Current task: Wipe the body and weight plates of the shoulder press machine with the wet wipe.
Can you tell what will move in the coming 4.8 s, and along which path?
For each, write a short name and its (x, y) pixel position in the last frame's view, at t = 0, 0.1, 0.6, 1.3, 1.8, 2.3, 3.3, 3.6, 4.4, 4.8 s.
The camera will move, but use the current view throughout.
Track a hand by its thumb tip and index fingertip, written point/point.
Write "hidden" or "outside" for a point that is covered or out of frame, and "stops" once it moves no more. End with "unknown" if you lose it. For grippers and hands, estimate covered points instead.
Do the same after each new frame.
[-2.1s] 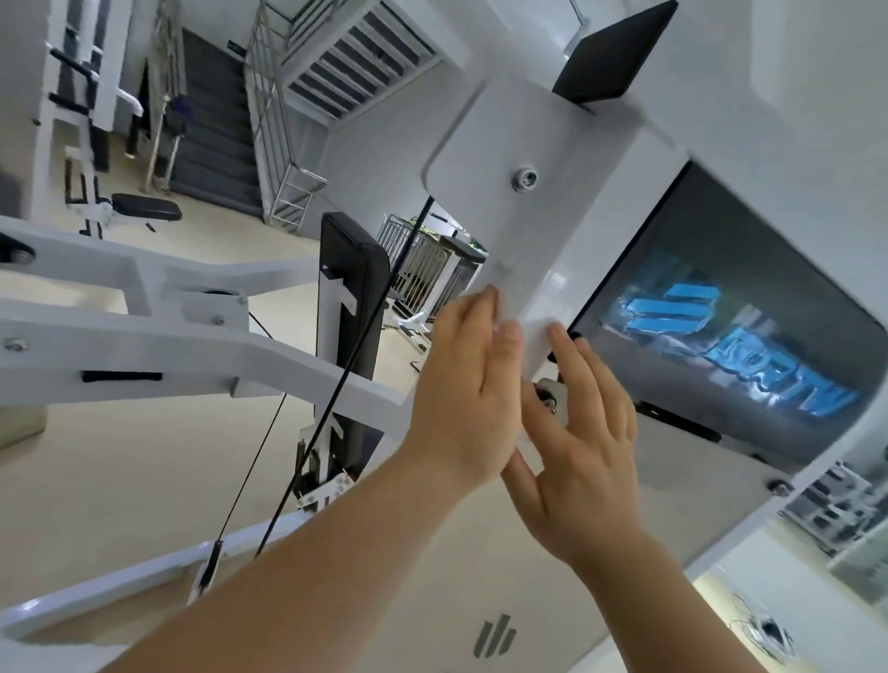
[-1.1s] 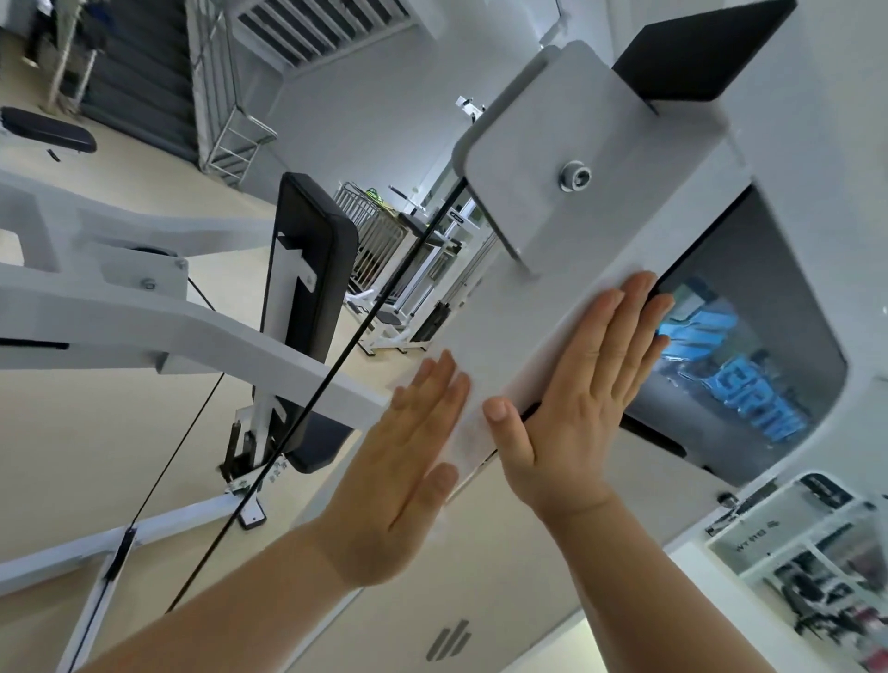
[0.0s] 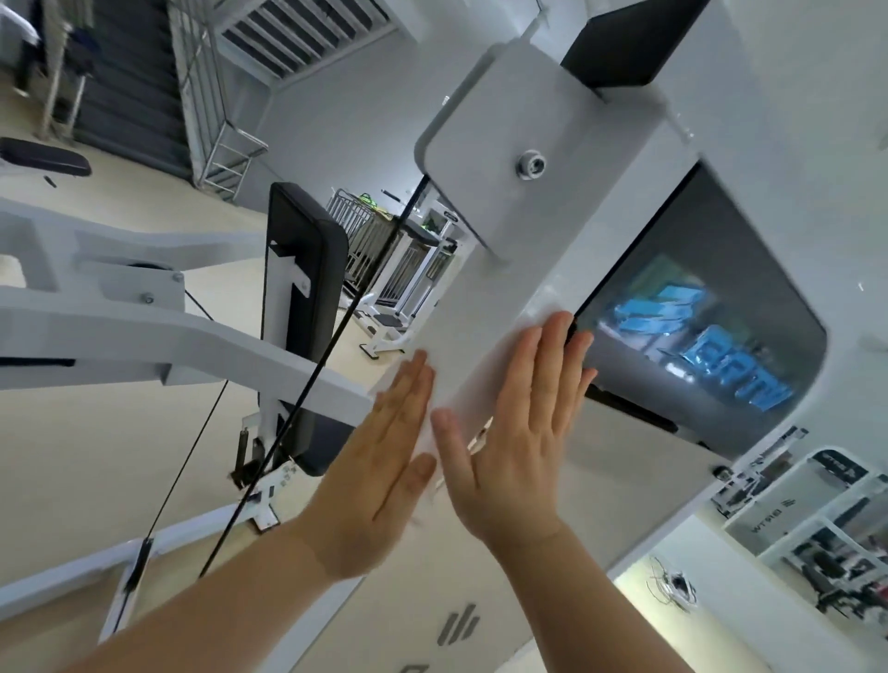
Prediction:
white wet wipe: (420, 486) (405, 505) (341, 585) (243, 612) (357, 562) (421, 366) (492, 354) (519, 313) (322, 580) (232, 655)
left hand: (429, 442)/(427, 363) (397, 497)/(391, 419) (338, 539)/(333, 479) (290, 631)/(256, 571) (368, 580)/(339, 500) (465, 450)/(463, 375) (534, 444)/(509, 341) (549, 401)/(533, 301) (368, 621)/(341, 567) outside/(239, 659)
right hand: (446, 393)/(537, 325) (404, 456)/(479, 388) (351, 476)/(456, 422) (290, 575)/(367, 512) (349, 597)/(392, 512) (500, 441)/(560, 381) (481, 500)/(534, 401) (464, 528)/(501, 438) outside/(396, 580) outside/(364, 603)

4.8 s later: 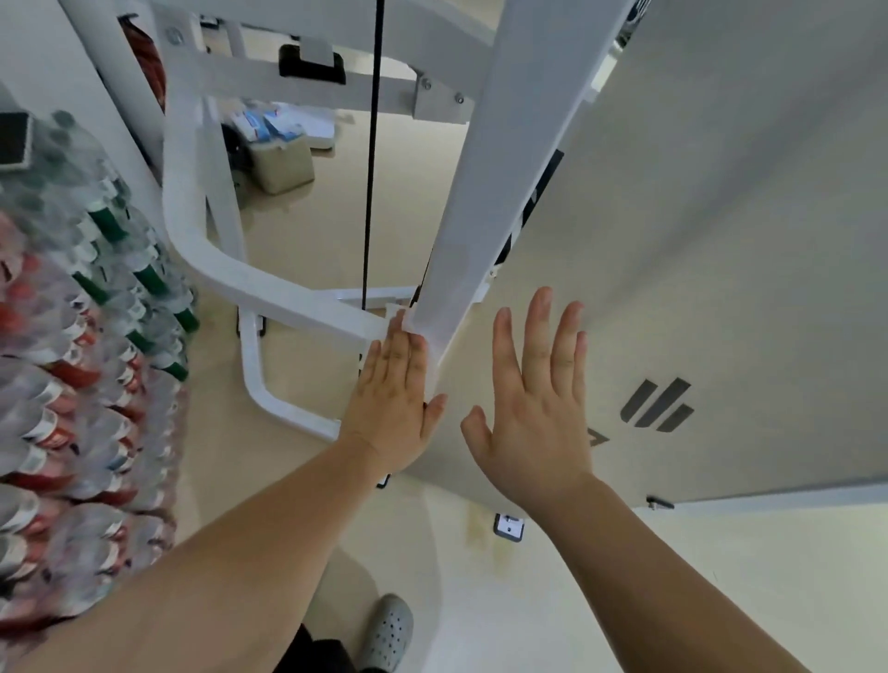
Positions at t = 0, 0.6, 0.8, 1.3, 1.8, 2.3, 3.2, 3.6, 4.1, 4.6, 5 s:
white wet wipe: (402, 322) (364, 315) (356, 299) (349, 308) (386, 312) (368, 314) (326, 297) (385, 316) (378, 320) (280, 279) (214, 234)
left hand: (441, 391)/(407, 328) (378, 393)/(380, 326) (361, 378)/(385, 321) (303, 343)/(336, 318) (261, 318)/(296, 290) (252, 325)/(282, 257) (253, 318)/(282, 248) (252, 319)/(281, 250) (252, 319)/(281, 248) (161, 297)/(170, 229) (131, 228)/(163, 220)
right hand: (481, 397)/(517, 308) (390, 415)/(400, 359) (353, 383)/(370, 330) (312, 373)/(348, 305) (304, 356)/(361, 297) (285, 361)/(341, 288) (221, 345)/(289, 277) (300, 368)/(367, 306) (316, 384)/(365, 309) (232, 350)/(239, 265) (175, 318)/(171, 232)

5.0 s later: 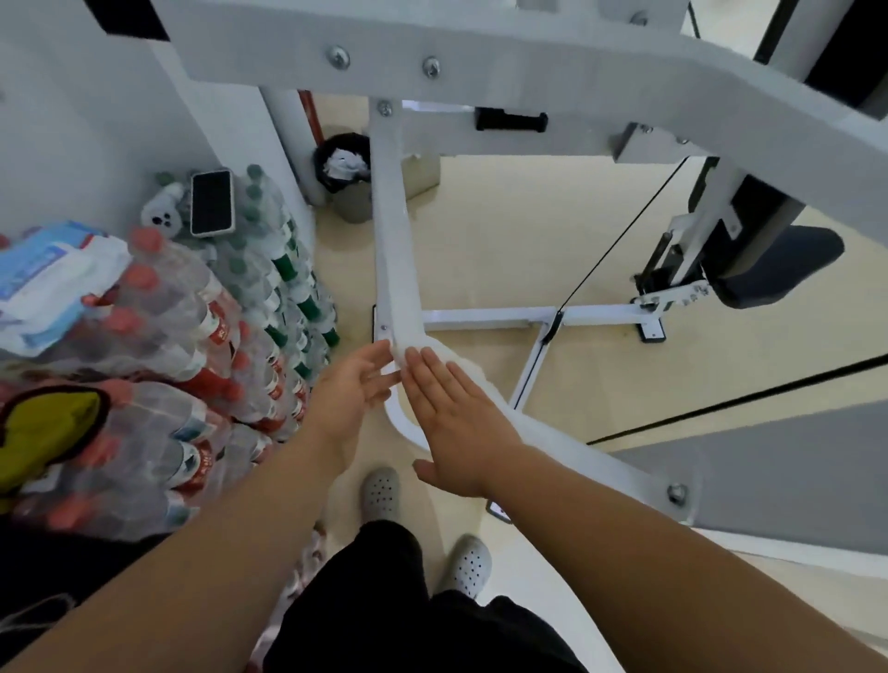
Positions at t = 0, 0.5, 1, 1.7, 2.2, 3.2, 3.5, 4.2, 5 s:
white wet wipe: (447, 361) (413, 246) (380, 148) (373, 151) (430, 236) (575, 456) (609, 475) (537, 428) (393, 214)
left hand: (373, 361)/(396, 344) (324, 208)/(377, 239) (323, 176)/(377, 202) (319, 220)/(375, 235) (312, 232)/(366, 244) (489, 431)/(462, 375) (477, 431)/(462, 372) (440, 376)/(451, 363) (269, 140)/(294, 143)
right hand: (410, 454)/(408, 363) (361, 301)/(380, 247) (360, 197)/(376, 157) (355, 216)/(374, 193) (363, 273)/(386, 250) (532, 519)/(560, 450) (497, 493)/(559, 432) (457, 488)/(493, 409) (399, 253)/(386, 213)

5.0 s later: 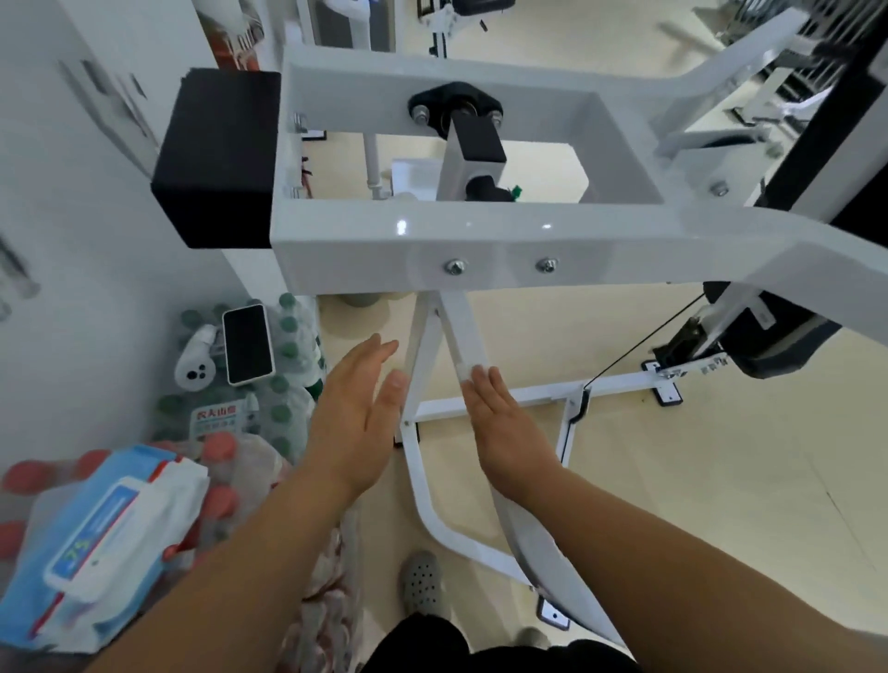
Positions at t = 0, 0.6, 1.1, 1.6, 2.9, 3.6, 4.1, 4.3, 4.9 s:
white wet wipe: (479, 377) (372, 205) (442, 212) (350, 254) hidden hidden hidden hidden (659, 323)
left hand: (395, 370)/(395, 341) (265, 275)/(281, 226) (254, 276)/(276, 227) (239, 255)/(270, 214) (569, 228)/(543, 182) (618, 232)/(585, 216) (618, 235)/(584, 217) (619, 239)/(583, 221) (661, 343)/(626, 308)
right hand: (491, 421)/(470, 376) (320, 294)/(354, 204) (372, 271)/(428, 201) (313, 321)/(341, 236) (504, 233)/(590, 228) (676, 241)/(720, 214) (641, 248)/(672, 216) (752, 210)/(803, 216) (673, 351)/(676, 298)

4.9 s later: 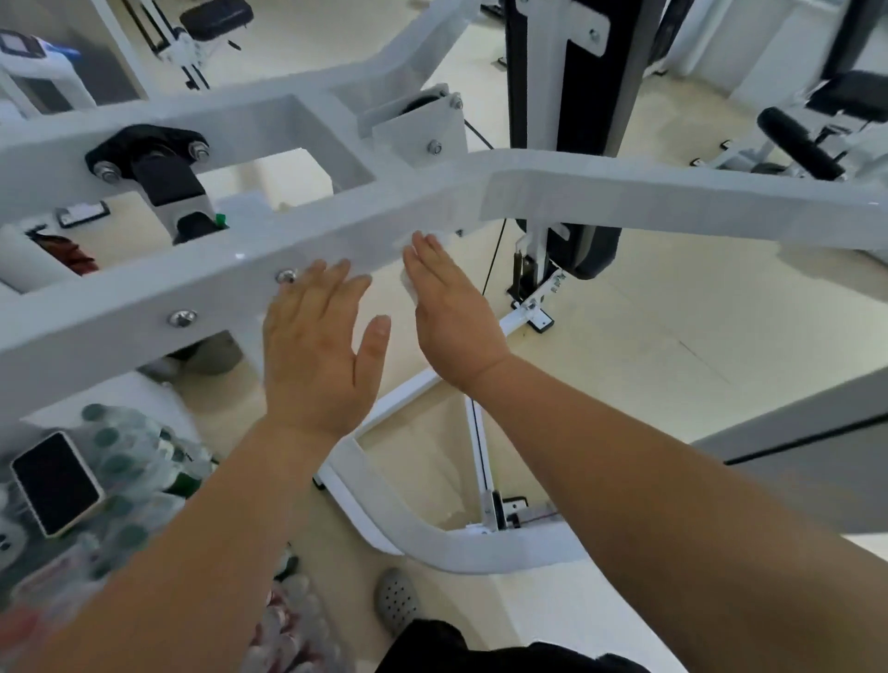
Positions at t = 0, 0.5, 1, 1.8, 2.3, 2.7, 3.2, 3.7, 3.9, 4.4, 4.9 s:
white wet wipe: (411, 282) (598, 495) (630, 646) (614, 594) (617, 541) (603, 543) (606, 532) (567, 527) (544, 532) (537, 540) (524, 523)
left hand: (379, 307)/(361, 284) (574, 554)/(590, 531) (621, 622)/(628, 607) (578, 577)/(573, 565) (611, 553)/(603, 510) (633, 571)/(621, 512) (636, 559)/(621, 513) (578, 551)/(566, 512) (565, 557)/(547, 518) (562, 563)/(546, 519) (521, 524)/(526, 515)
right hand: (432, 302)/(415, 254) (618, 554)/(585, 504) outside/(624, 611) (630, 566)/(630, 580) (617, 551)/(612, 553) (640, 564)/(633, 545) (642, 550)/(638, 534) (586, 551)/(583, 538) (575, 541)/(580, 534) (555, 558)/(559, 536) (563, 551)/(559, 538)

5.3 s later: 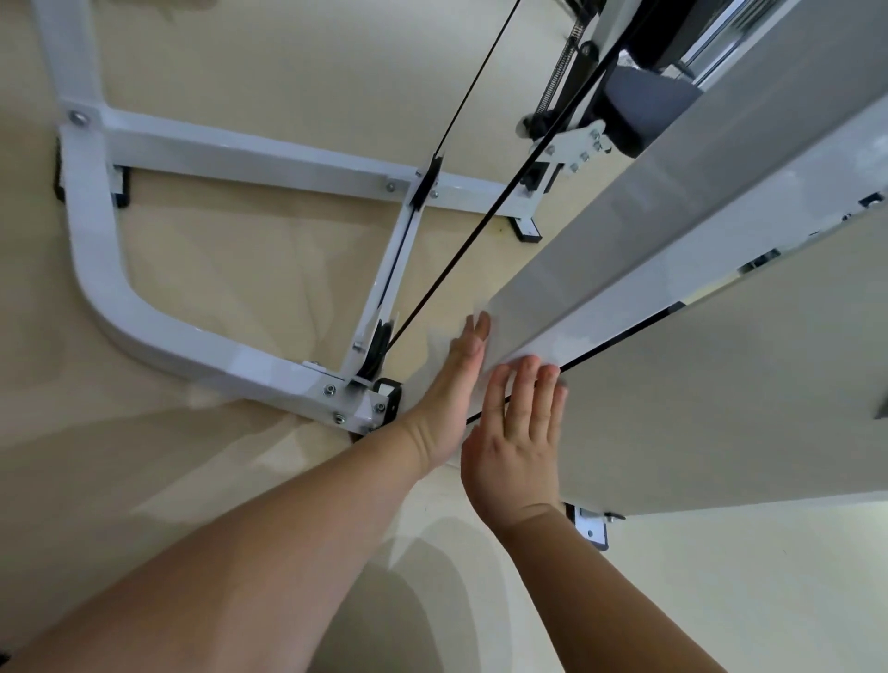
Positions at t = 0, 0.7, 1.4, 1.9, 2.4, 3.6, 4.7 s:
white wet wipe: (451, 354) outside (840, 32) (477, 354) (410, 425) (322, 386) (287, 375)
left hand: (492, 326)/(493, 317) outside (827, 292)/outside (505, 435)/(517, 373) (408, 486)/(434, 438) (314, 448)/(324, 387) (266, 423)/(276, 364)
right hand: (490, 421)/(513, 356) (830, 207)/outside (836, 259)/outside (600, 400)/(652, 326) (471, 478)/(451, 418) (326, 460)/(350, 398) (314, 426)/(326, 374)

